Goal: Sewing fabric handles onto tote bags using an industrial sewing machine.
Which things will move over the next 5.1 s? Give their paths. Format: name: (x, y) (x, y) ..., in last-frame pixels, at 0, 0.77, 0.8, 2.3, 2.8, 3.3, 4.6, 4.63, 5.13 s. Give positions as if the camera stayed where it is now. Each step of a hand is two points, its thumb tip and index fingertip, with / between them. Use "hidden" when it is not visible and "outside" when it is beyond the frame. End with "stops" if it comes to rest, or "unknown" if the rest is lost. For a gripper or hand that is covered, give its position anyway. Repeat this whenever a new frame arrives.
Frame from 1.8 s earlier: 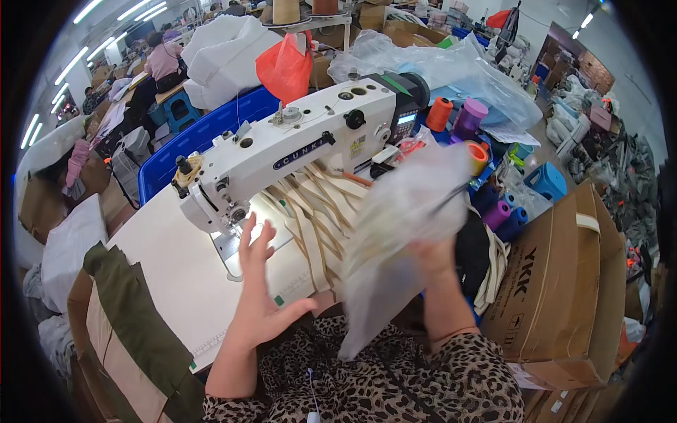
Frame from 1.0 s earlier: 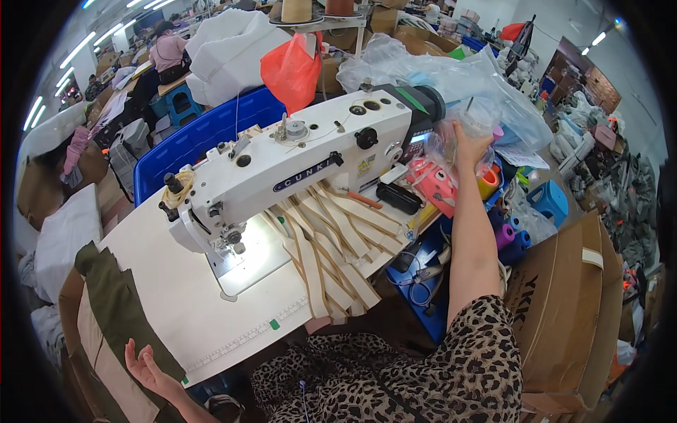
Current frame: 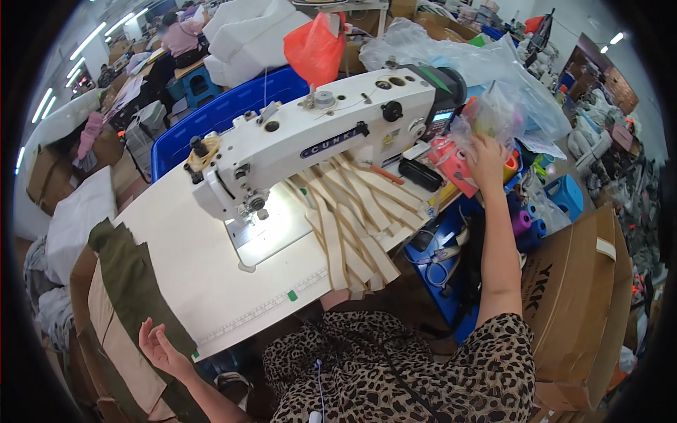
translucent plastic bag: (491, 121) (478, 131) stops
green and beige tote panel: (125, 330) (125, 330) (126, 360) (198, 329) (180, 332) (190, 337) (187, 325) stops
cream strap with tan edges: hidden hidden hidden hidden hidden hidden (304, 248) (307, 256) (286, 325)
left hand: (156, 334)/(142, 323) (185, 345)/(159, 333) (186, 343)/(163, 333) (147, 302)/(139, 308) (119, 316)/(104, 294) (249, 286)/(226, 253) (293, 232)/(285, 221) (298, 229)/(287, 219) (279, 230)/(293, 234)
right hand: (467, 153)/(472, 139) (292, 295)/(284, 291) (290, 294)/(282, 291) (300, 310)/(283, 313) (300, 307)/(285, 313) (311, 316)/(292, 320) (304, 278)/(290, 267) (306, 296)/(288, 282) (347, 393)/(313, 385)

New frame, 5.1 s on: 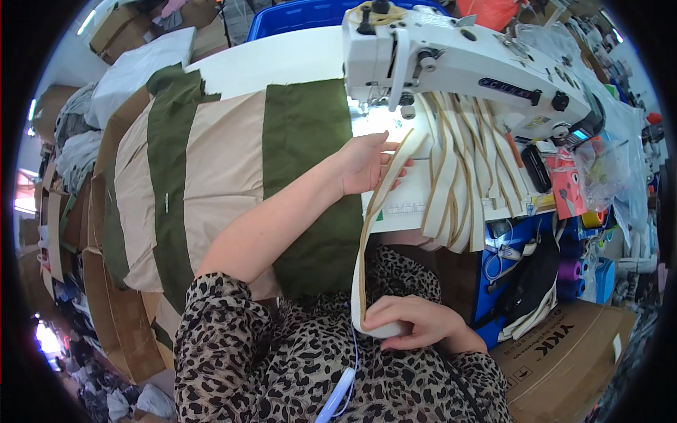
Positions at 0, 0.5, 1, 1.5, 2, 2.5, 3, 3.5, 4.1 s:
green and beige tote panel: (241, 195) (241, 195) (241, 195) (246, 190) (246, 190) (248, 188) (247, 193) (256, 177) (260, 169)
cream strap with tan edges: (362, 243) (311, 238) (286, 217) (307, 231) (308, 240) (307, 240) (306, 243) (314, 231) (318, 223)
left hand: (399, 140)/(409, 152) (285, 148)/(285, 143) (320, 129)/(311, 138) (339, 147)/(344, 138) (334, 161)/(349, 154) (334, 162)/(350, 154) unknown
right hand: (383, 347)/(361, 326) (395, 327)/(369, 301) (372, 255)/(358, 244) (368, 244)/(349, 231) (363, 248)/(356, 235) (366, 246)/(355, 235) (361, 250)/(356, 236) (368, 241)/(362, 225) (369, 233)/(368, 217)

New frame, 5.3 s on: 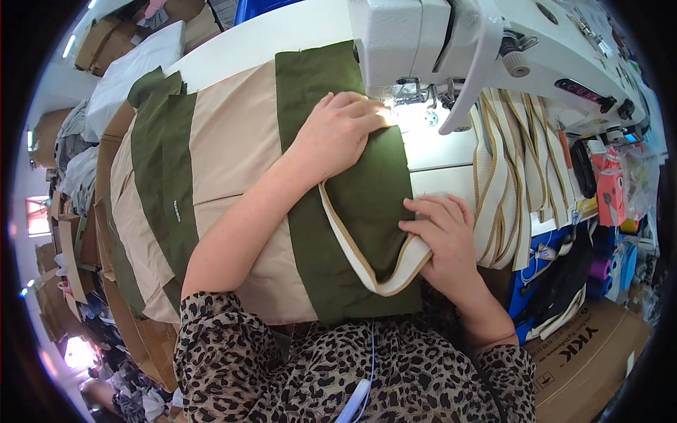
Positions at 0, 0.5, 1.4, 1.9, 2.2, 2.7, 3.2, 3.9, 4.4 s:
green and beige tote panel: (262, 192) (259, 187) (259, 188) (263, 184) (260, 185) (265, 182) (265, 182) (252, 157) (254, 151)
cream strap with tan edges: (341, 233) (338, 219) (332, 193) (258, 169) (252, 174) (251, 168) (252, 168) (241, 143) (244, 137)
left hand: (365, 129)/(381, 123) (364, 117)/(378, 109) (376, 265)/(393, 234) (328, 230)/(345, 208) (387, 227)/(406, 212) (383, 222)/(401, 209) (383, 223)/(402, 209) (370, 185)/(387, 170) (370, 183)/(391, 168)
right hand: (410, 243)/(408, 228) (412, 225)/(408, 214) (421, 222)/(423, 204) (429, 213)/(413, 204) (442, 252)/(421, 234) (423, 261)/(412, 248) (424, 260)/(412, 248) (411, 235)/(403, 210) (416, 235)/(403, 212)

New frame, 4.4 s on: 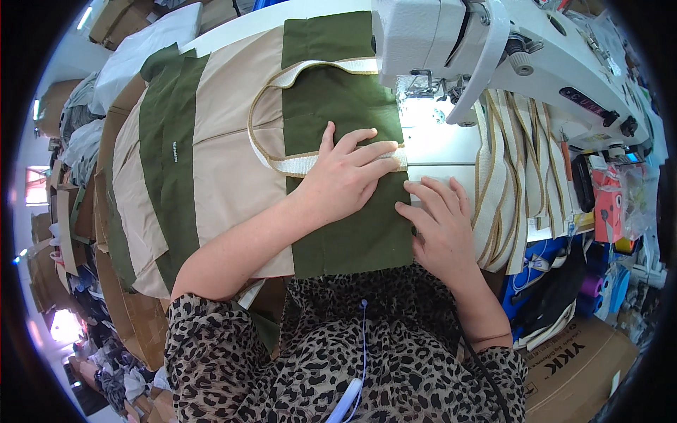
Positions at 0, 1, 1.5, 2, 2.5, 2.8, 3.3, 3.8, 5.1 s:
green and beige tote panel: (260, 133) (261, 105) (264, 100) (264, 107) (264, 107) (261, 102) (258, 98) (241, 153) (209, 187)
cream strap with tan edges: (252, 118) (258, 85) (260, 84) (262, 76) (261, 68) (260, 67) (257, 71) (240, 140) (276, 150)
left hand: (371, 175)/(393, 162) (378, 133)/(392, 125) (374, 133)/(393, 128) (374, 125)/(393, 121) (370, 109)/(390, 103) (372, 107)/(390, 105) (370, 111)/(386, 104) (354, 205)/(384, 195) (177, 174)/(167, 177)
right hand: (412, 231)/(401, 206) (415, 200)/(405, 168) (414, 206)/(406, 190) (415, 195)/(410, 184) (415, 188)/(408, 170) (414, 189)/(405, 168) (418, 190)/(407, 168) (426, 193)/(409, 168) (300, 183)/(303, 176)

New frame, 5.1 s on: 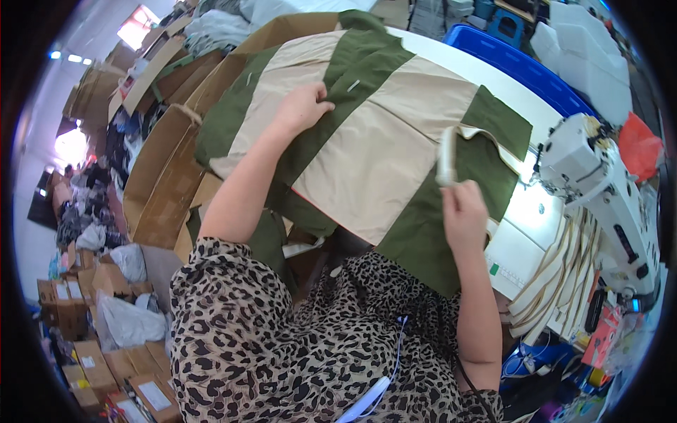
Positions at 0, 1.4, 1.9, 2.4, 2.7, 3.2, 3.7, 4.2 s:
green and beige tote panel: (391, 143) (243, 239) stops
green and beige tote panel: (277, 90) (277, 90) (319, 111) (406, 154) (411, 151) (412, 146) (411, 157) (409, 172)
cream strap with tan edges: (447, 159) (325, 238) (325, 238) hidden hidden hidden hidden hidden
cream strap with tan edges: hidden hidden hidden hidden hidden hidden (557, 285) (515, 278)
left hand: (330, 106)/(317, 101) (264, 170)/(253, 147) (406, 137)/(407, 134) (475, 260)/(488, 245) (520, 267)/(530, 250) (502, 209)/(509, 175) unknown
right hand: (446, 193)/(451, 190) (359, 252)/(357, 242) (421, 278)/(413, 255) (467, 272)/(479, 245) (476, 275)/(488, 255) (478, 282)/(490, 256) (567, 267)/(577, 267) (495, 313)/(509, 298)

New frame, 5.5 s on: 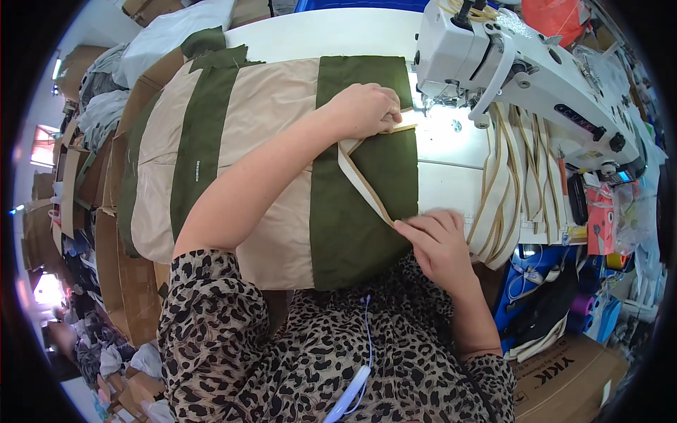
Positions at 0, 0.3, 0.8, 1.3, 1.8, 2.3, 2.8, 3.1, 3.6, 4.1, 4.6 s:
green and beige tote panel: (277, 169) (277, 169) (278, 169) (284, 170) (285, 170) (284, 170) (285, 169) (289, 163) (290, 161) (294, 157) (294, 157)
cream strap with tan edges: (360, 185) (326, 205) (353, 187) (355, 199) (355, 201) (354, 201) (353, 199) (358, 192) (359, 193) (365, 184) (365, 181)
left hand: (388, 125)/(392, 120) (386, 136)/(392, 123) (375, 127)/(395, 120) (376, 146)/(405, 140) (376, 149)/(405, 142) (373, 148)/(405, 142) (374, 146)/(407, 142) (378, 140)/(409, 137) (379, 142)/(411, 137) (384, 134)/(411, 132) (384, 129)/(412, 128)
right hand: (413, 242)/(397, 223) (344, 277)/(330, 260) (405, 249)/(400, 215) (408, 248)/(406, 236) (407, 251)/(405, 240) (406, 252)/(405, 240) (407, 250)/(407, 238) (412, 246)/(412, 230) (413, 246)/(411, 231) (421, 238)/(417, 222) (419, 235)/(415, 220)

